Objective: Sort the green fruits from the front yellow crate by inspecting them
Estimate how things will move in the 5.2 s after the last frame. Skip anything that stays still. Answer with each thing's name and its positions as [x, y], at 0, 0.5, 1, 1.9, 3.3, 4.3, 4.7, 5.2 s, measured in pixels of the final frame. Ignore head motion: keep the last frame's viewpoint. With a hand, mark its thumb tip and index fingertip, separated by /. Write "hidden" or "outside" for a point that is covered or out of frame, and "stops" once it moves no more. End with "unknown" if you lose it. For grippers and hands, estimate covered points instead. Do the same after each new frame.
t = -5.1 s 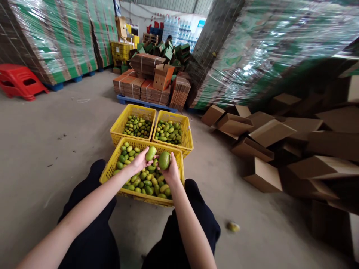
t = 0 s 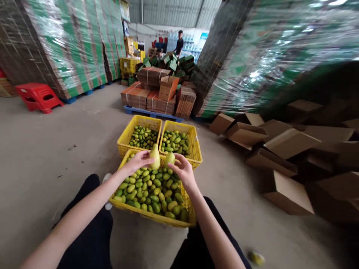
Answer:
yellow-green pear-shaped fruit: [155, 158] [159, 165] [158, 162] [173, 174] [169, 166] [174, 179] stops
yellow-green oval mango: [170, 159] [169, 167] [170, 167] [161, 171] [158, 167] [156, 170] [155, 170] [152, 171]
left hand: [156, 161]/[155, 155] [163, 173]/[158, 159] [157, 158]/[158, 161] [165, 179]/[164, 169] [163, 172]/[164, 161] [158, 164]/[162, 165] [157, 161]/[161, 167] [156, 163]/[156, 166]
right hand: [167, 165]/[172, 156] [168, 171]/[171, 163] [171, 164]/[173, 159] [176, 167]/[167, 168] [167, 170]/[168, 159] [178, 172]/[173, 171] [176, 171]/[176, 173] [175, 172]/[176, 173]

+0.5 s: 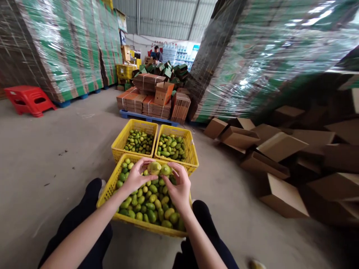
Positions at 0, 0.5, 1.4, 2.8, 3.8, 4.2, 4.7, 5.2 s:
yellow-green pear-shaped fruit: [154, 168] [154, 165] [169, 177] [165, 169] [170, 183] stops
yellow-green oval mango: [165, 170] [166, 170] [157, 174] [154, 170] [152, 174] [150, 173] stops
left hand: [159, 177]/[154, 162] [153, 161]/[154, 164] [161, 183]/[160, 173] [159, 176]/[160, 165] [154, 168]/[158, 169] [153, 164]/[157, 170] [152, 167]/[151, 170] [146, 167]/[152, 168]
right hand: [164, 174]/[167, 166] [167, 167]/[170, 162] [172, 170]/[163, 171] [163, 174]/[164, 162] [175, 175]/[170, 175] [173, 175]/[172, 177] [171, 176]/[173, 177] [179, 171]/[172, 175]

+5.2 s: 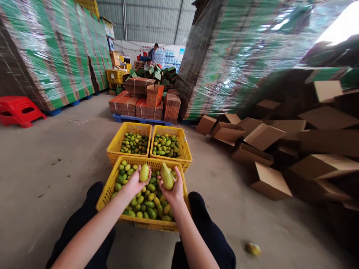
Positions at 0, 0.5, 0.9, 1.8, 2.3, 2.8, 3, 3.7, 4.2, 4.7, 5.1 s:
yellow-green pear-shaped fruit: [167, 177] [164, 177] [164, 177] [161, 178] [165, 176] [161, 172] [163, 171] [156, 176] [172, 177] [174, 180] [147, 210]
left hand: [141, 166]/[148, 166] [143, 164]/[148, 167] [143, 167]/[148, 167] [144, 167]/[149, 167] [139, 164]/[142, 166] [136, 163]/[140, 165] [139, 164]/[139, 164] [139, 161]/[143, 163] [155, 201]/[155, 198] [128, 162]/[127, 162] [130, 198]/[131, 189]
right hand: [172, 166]/[166, 169] [166, 168]/[161, 171] [165, 166]/[161, 170] [162, 175]/[160, 168] [169, 167]/[163, 168] [164, 167]/[161, 167] [160, 170]/[161, 169] [157, 184]/[156, 170] [173, 171]/[171, 173] [174, 175]/[172, 177] [148, 202]/[148, 208]

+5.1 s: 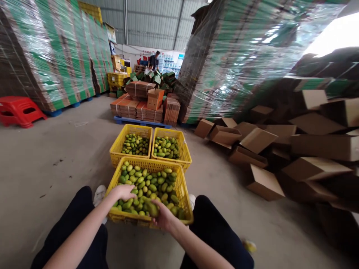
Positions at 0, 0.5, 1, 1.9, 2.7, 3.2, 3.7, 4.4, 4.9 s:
light green oval mango: hidden hidden hidden hidden [142, 175] [143, 162] [157, 166] stops
small yellow mango: hidden hidden hidden hidden hidden [157, 177] [169, 169] [168, 169] [167, 166]
left hand: [135, 196]/[135, 189] [131, 201]/[130, 197] [135, 202]/[135, 196] [146, 189]/[149, 178] [143, 177]/[142, 172] [143, 161]/[143, 162] [158, 170]/[156, 162] [159, 166]/[161, 167] [157, 167]/[159, 160]
right hand: [152, 200]/[152, 206] [174, 160]/[172, 161] [168, 185]/[168, 181] [159, 183]/[159, 178] [151, 193]/[152, 195] [156, 181]/[161, 176] [166, 171]/[170, 166] [169, 171]/[167, 167] [168, 169]/[167, 161]

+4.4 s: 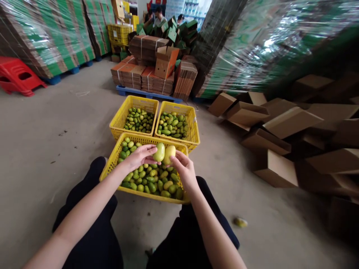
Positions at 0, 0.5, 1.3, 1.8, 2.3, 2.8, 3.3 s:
light green oval mango: [159, 152] [157, 149] [150, 150] [151, 149] [148, 153] stops
small yellow mango: [169, 154] [168, 150] [166, 154] [168, 159] [167, 158] [165, 161] [164, 160]
left hand: [159, 149]/[162, 149] [155, 150]/[159, 142] [151, 141]/[156, 145] [152, 139]/[154, 145] [151, 144]/[156, 141] [146, 145]/[150, 142] [148, 147]/[151, 145]
right hand: [170, 156]/[168, 151] [169, 154]/[169, 144] [172, 148]/[164, 149] [166, 152]/[168, 154] [173, 147]/[165, 147] [174, 150]/[171, 150] [171, 150]/[170, 151]

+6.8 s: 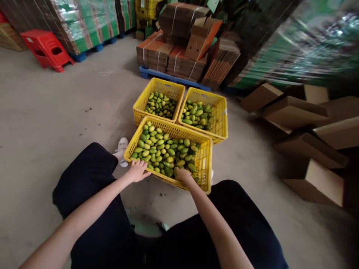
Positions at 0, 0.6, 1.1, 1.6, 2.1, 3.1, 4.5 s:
green oval mango: hidden hidden [185, 169] [185, 169] [192, 128] [191, 132] [174, 127]
large yellow mango: hidden hidden [184, 159] [192, 154] [214, 142] [207, 141] [207, 143]
left hand: [151, 172]/[148, 165] [150, 172]/[145, 165] [151, 171]/[148, 164] [187, 174]/[189, 164] [193, 134]/[193, 128] [192, 141]/[190, 130] [179, 118]/[182, 121]
right hand: [176, 178]/[175, 169] [178, 180]/[178, 171] [180, 158]/[180, 159] [187, 152]/[184, 153] [215, 145]/[214, 140] [204, 145]/[209, 135] [214, 139]/[206, 137]

